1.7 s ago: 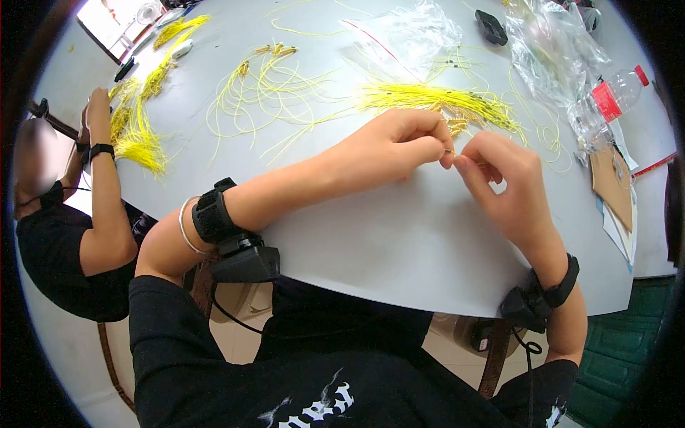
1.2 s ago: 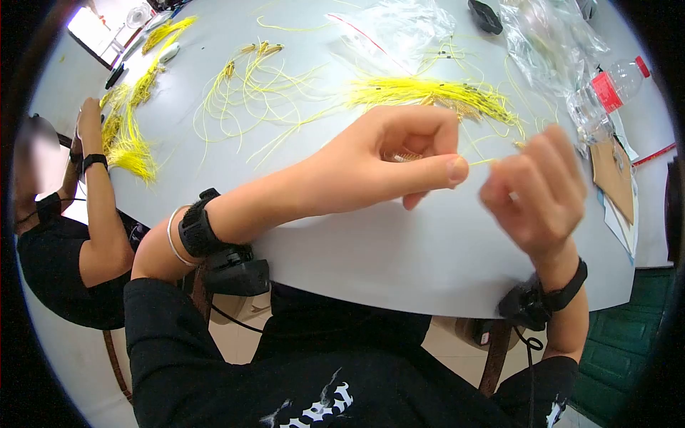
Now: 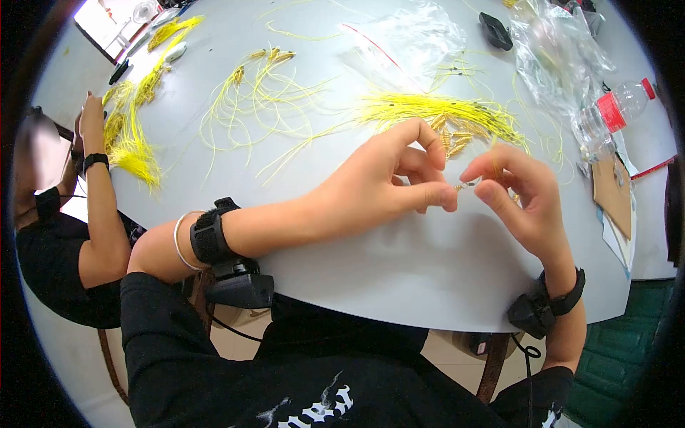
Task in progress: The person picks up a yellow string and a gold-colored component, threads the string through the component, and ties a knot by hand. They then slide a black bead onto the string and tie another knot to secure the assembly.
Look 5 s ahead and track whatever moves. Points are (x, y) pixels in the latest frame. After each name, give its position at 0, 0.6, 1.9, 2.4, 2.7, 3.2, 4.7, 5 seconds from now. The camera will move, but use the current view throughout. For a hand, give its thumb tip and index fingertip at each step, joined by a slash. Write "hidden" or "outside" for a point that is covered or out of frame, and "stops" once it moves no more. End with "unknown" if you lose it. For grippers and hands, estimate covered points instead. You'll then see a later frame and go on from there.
yellow string with black bead: (469, 184) (477, 237) (476, 138) (467, 184) (463, 192) (457, 183) (452, 187) (453, 188)
gold-colored component: (515, 198) (484, 245) hidden hidden hidden hidden (440, 154) (446, 161)
left hand: (449, 196)/(432, 168) (462, 255)/(479, 220) (448, 179)/(442, 176) (450, 167)/(442, 162) (446, 153)/(443, 158) (447, 159)/(446, 167) (441, 147)/(439, 157) (445, 160)/(442, 166)
right hand: (472, 185)/(474, 179) (448, 219)/(448, 207) (531, 76)/(520, 75) (596, 105)/(593, 66) (478, 155)/(485, 145) (468, 160)/(474, 154) (466, 162)/(467, 146) (466, 167)/(464, 145)

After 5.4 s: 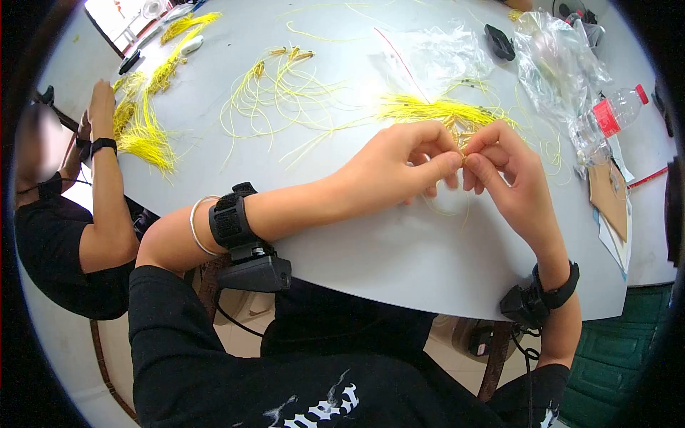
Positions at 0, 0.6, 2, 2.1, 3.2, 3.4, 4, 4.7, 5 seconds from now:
yellow string with black bead: (462, 171) (466, 174) (461, 151) (462, 148) (468, 154) (464, 154) (450, 146) (472, 148) (433, 201)
gold-colored component: (461, 158) (452, 183) (461, 178) (459, 168) (462, 168) (458, 171) (442, 174) (425, 177) (429, 179)
left hand: (460, 164)/(457, 160) (462, 162)/(458, 161) (456, 140)/(449, 132) (458, 141)/(456, 132) (463, 159)/(454, 157) (463, 159)/(451, 159) (441, 104)/(452, 115) (465, 155)/(463, 150) (461, 160)/(458, 156)
right hand: (471, 159)/(475, 155) (471, 175)/(474, 169) (465, 155)/(466, 155) (466, 153)/(467, 154) (473, 148)/(474, 153) (471, 150)/(474, 154) (466, 158)/(471, 158) (490, 142)/(486, 143) (469, 151)/(463, 146)

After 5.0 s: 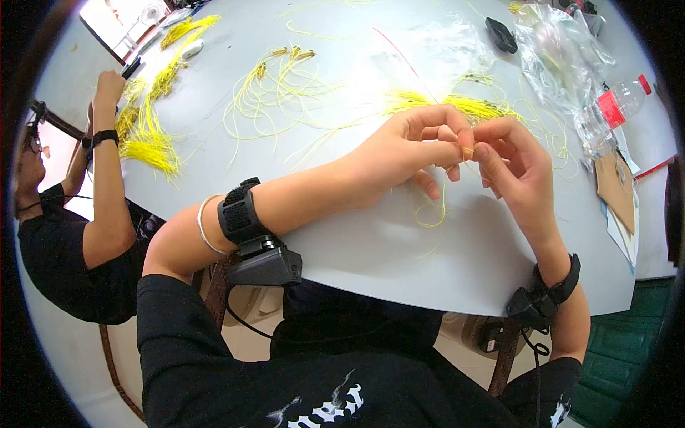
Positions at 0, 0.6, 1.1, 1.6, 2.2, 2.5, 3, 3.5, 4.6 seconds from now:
yellow string with black bead: (442, 198) (445, 209) (443, 203) (442, 202) (442, 201) (437, 194) (433, 183) (429, 202) (431, 187)
gold-colored component: (437, 175) (446, 177) (454, 179) (454, 176) (455, 172) hidden hidden hidden hidden
left hand: (469, 155)/(466, 151) (460, 173)/(459, 171) (460, 169)/(453, 169) (460, 167)/(455, 167) (464, 159)/(458, 160) (460, 143)/(465, 139) (458, 131)/(460, 118) (475, 176)/(475, 166) (470, 168)/(459, 167)
right hand: (477, 146)/(471, 140) (473, 160)/(473, 156) (475, 165)/(474, 160) (473, 157)/(471, 149) (511, 120)/(500, 130) (487, 150)/(486, 149) (530, 123)/(517, 157) (583, 115)/(556, 133) (482, 148)/(473, 152)

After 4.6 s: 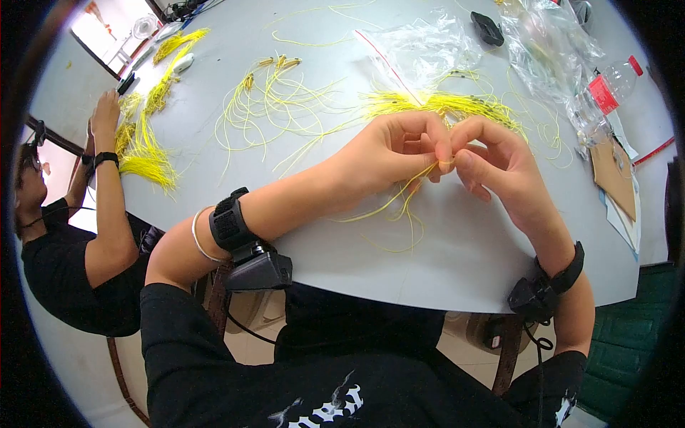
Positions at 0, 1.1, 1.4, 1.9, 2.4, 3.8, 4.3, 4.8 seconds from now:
yellow string with black bead: (412, 187) (416, 191) (412, 206) (420, 189) (405, 199) (398, 200) (403, 141) (248, 97)
left hand: (451, 166)/(439, 165) (447, 155)/(446, 128) (444, 187)/(455, 163) (447, 163)/(443, 164) (459, 158)/(437, 163) (448, 166)/(443, 156) (430, 117)/(441, 81) (269, 44)/(268, 40)
right hand: (463, 144)/(455, 149) (498, 115)/(503, 131) (536, 101)/(503, 86) (469, 164)/(481, 172) (473, 159)/(487, 167) (466, 149)/(467, 146) (501, 117)/(480, 118) (491, 118)/(482, 113)

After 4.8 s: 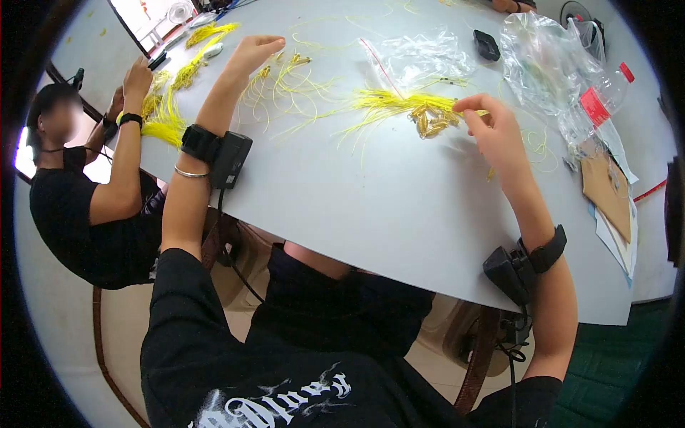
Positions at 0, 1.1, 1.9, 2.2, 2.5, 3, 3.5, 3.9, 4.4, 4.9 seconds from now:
yellow string with black bead: hidden (466, 83) (488, 84) (472, 97) (470, 83) (481, 91) (511, 120) (456, 126) (454, 125) (451, 142)
gold-colored component: hidden hidden hidden hidden hidden hidden (434, 121) (435, 112) (421, 88) (421, 103)
left hand: (285, 42)/(286, 39) (444, 79)/(446, 78) (490, 90)/(477, 92) (473, 89)/(466, 87) (463, 71)/(454, 70) (473, 100)/(460, 90) (434, 132)/(432, 124) (432, 117)/(432, 109) (421, 93)/(424, 84) (420, 108)/(421, 94)
right hand: (464, 112)/(457, 108) (488, 112)/(488, 113) (493, 86)/(488, 87) (479, 95)/(472, 98) (530, 95)/(549, 86) (500, 74)/(493, 78) (597, 91)/(592, 85) (464, 102)/(455, 102) (450, 104)/(451, 110) (447, 109)/(451, 117)

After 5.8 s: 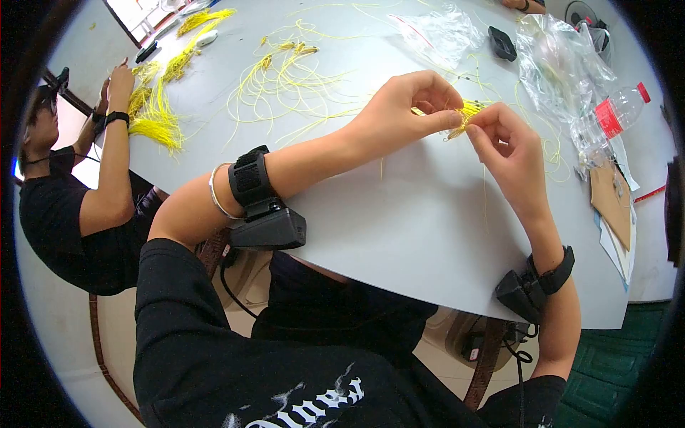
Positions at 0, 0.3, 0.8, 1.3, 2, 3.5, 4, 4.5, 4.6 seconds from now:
yellow string with black bead: (482, 166) (484, 173) (485, 174) (486, 177) (487, 182) (462, 120) (468, 126) stops
gold-colored component: (456, 133) (458, 142) (464, 142) (468, 140) (461, 144) hidden hidden (473, 139) (472, 138)
left hand: (459, 120)/(455, 104) (461, 119)/(453, 100) (464, 121)/(454, 101) (463, 135)/(452, 130) (465, 131)/(456, 125) (456, 122)/(454, 110) (460, 129)/(463, 111) (467, 128)/(462, 114) (465, 125)/(458, 116)

